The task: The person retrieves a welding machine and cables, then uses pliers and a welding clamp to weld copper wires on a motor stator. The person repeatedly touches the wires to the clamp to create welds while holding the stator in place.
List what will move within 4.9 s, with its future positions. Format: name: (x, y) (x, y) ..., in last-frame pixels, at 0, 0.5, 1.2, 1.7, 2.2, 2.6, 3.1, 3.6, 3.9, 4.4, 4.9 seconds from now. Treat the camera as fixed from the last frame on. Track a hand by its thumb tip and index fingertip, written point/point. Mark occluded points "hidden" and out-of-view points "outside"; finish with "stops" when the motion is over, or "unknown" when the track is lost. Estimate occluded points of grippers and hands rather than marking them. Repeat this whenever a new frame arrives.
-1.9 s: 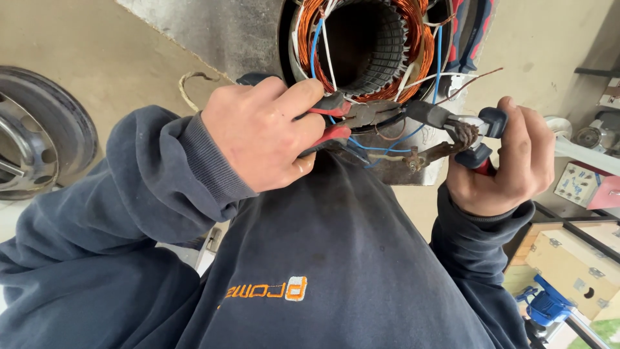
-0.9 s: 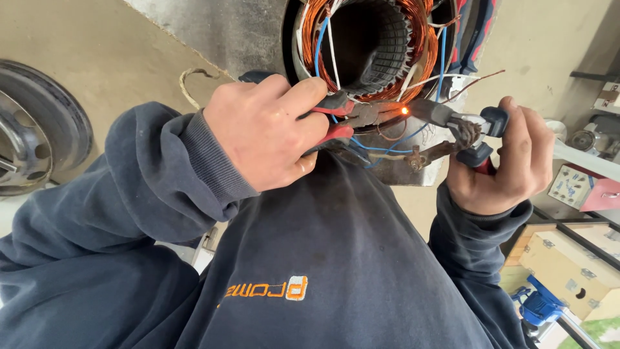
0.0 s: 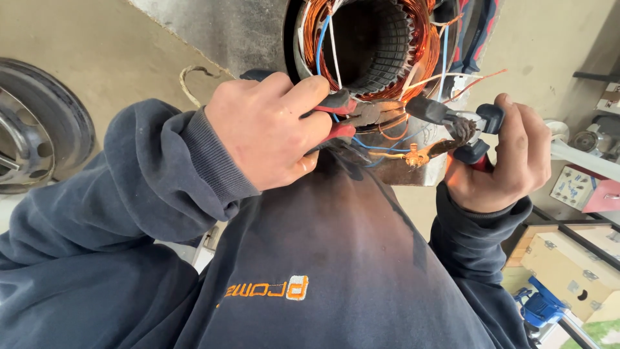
right hand: (458, 128)/(504, 98) (472, 135)/(507, 102) (468, 135)/(505, 101) (471, 132)/(509, 103) (468, 136)/(507, 101) (468, 136)/(508, 97) (475, 136)/(510, 100) (478, 139)/(511, 97) (472, 140)/(509, 99) (478, 136)/(512, 101) (470, 140)/(511, 97)

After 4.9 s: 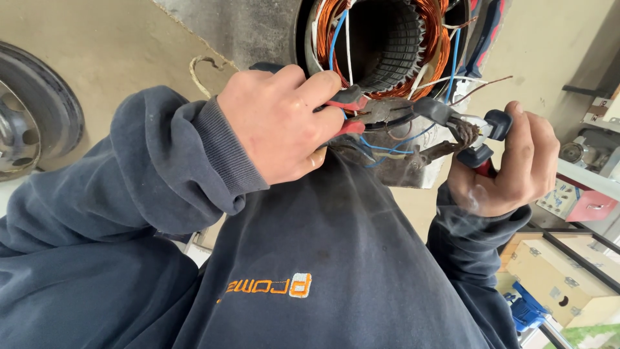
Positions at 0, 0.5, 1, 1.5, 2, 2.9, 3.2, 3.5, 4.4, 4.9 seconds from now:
red and black pliers: (361, 111) (362, 112) (359, 113) (326, 116) (300, 191) (290, 202) (196, 130) (76, 33) outside outside
welding clamp with carbon electrode and cable: (471, 130) (470, 129) (482, 135) (474, 152) (463, 178) (423, 198) (380, 197) (332, 213) (339, 224) (321, 205)
left hand: (319, 141)/(325, 118) (320, 141)/(326, 118) (324, 135)/(333, 114) (293, 149)/(303, 130) (290, 216)/(300, 199) (271, 236)/(282, 220) (174, 171)/(176, 149) (57, 75)/(62, 40) outside outside
right hand: (474, 145)/(517, 105) (473, 135)/(513, 103) (483, 146)/(521, 114) (477, 156)/(522, 132) (464, 181)/(499, 162) (432, 189)/(450, 167) (382, 196)/(403, 170) (332, 208)/(364, 189) (330, 216)/(362, 215) (312, 191)/(349, 197)

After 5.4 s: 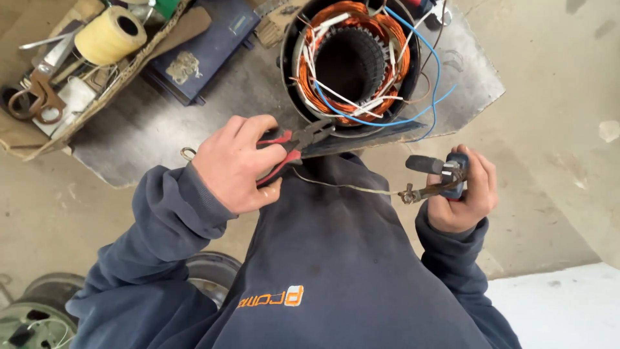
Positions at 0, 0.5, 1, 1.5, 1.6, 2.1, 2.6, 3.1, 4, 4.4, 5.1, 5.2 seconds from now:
red and black pliers: (293, 145) (288, 195) (309, 160) (344, 131) (338, 114) (291, 196) (308, 186) (349, 161) (352, 160) (348, 163) stops
welding clamp with carbon electrode and cable: (450, 174) (455, 172) (454, 171) (456, 167) (457, 168) (462, 166) (442, 163) (455, 175) (456, 172) (433, 154) (412, 139) (409, 139)
left hand: (273, 184)/(278, 156) (294, 209)/(279, 197) (318, 194)/(314, 135) (342, 172)/(351, 115) (341, 160)/(346, 100) (307, 228)/(294, 159) (308, 205)/(329, 189) (345, 182)/(368, 174) (347, 179)/(372, 170) (343, 191)/(358, 183) (340, 187)/(361, 180) (340, 187)/(361, 180)
right hand: (436, 171)/(464, 148) (439, 171)/(466, 147) (438, 170)/(465, 147) (442, 166)/(468, 142) (444, 166)/(469, 143) (444, 164)/(471, 141) (426, 162)/(448, 139) (436, 170)/(462, 147) (443, 165)/(469, 141) (437, 158)/(453, 130) (426, 153)/(434, 122) (423, 153)/(432, 123)

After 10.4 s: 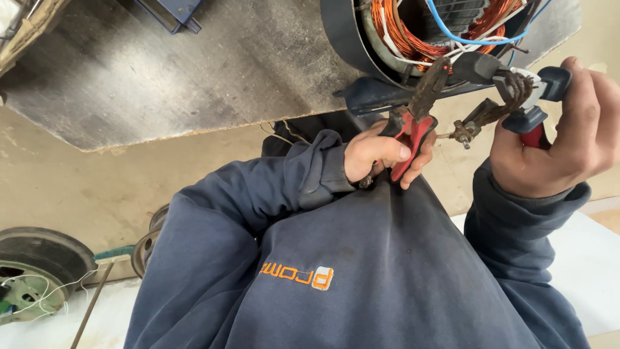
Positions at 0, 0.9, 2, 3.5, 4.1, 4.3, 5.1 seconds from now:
red and black pliers: (416, 117) (410, 124) (417, 119) (416, 123) (415, 123) (415, 123) (387, 151)
welding clamp with carbon electrode and cable: (521, 88) (526, 97) (531, 107) (510, 83) (511, 86) (519, 89) (539, 133)
left hand: (405, 152)/(428, 151) (400, 161)/(450, 140) (402, 157)/(442, 147) (402, 159)/(426, 155) (402, 159)/(427, 153) (402, 159)/(427, 155) (388, 179)/(407, 152)
right hand: (537, 115)/(572, 70) (537, 122)/(581, 76) (538, 123)/(584, 84) (534, 106)/(570, 60) (537, 113)/(571, 66) (540, 119)/(577, 71) (544, 135)/(597, 104)

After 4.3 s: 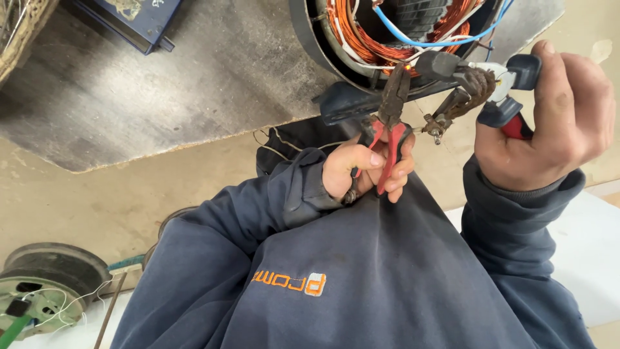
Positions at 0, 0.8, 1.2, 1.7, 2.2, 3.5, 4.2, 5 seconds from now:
red and black pliers: (387, 124) (363, 153) (299, 158) (264, 151) (296, 93) outside (280, 3) outside
welding clamp with carbon electrode and cable: (487, 82) (513, 125) (480, 135) (486, 130) (505, 127) (502, 134) (506, 120) outside
left hand: (376, 161)/(403, 155) (364, 182)/(386, 152) (317, 188)/(325, 143) (290, 187)/(290, 118) (308, 129)/(318, 82) (238, 55)/outside (232, 21)/outside (275, 22)/outside
right hand: (512, 110)/(541, 61) (520, 126)/(568, 92) (494, 132)/(526, 96) (488, 139)/(507, 103) (508, 136)/(531, 103) (496, 135)/(540, 98) (501, 124)/(540, 85) outside

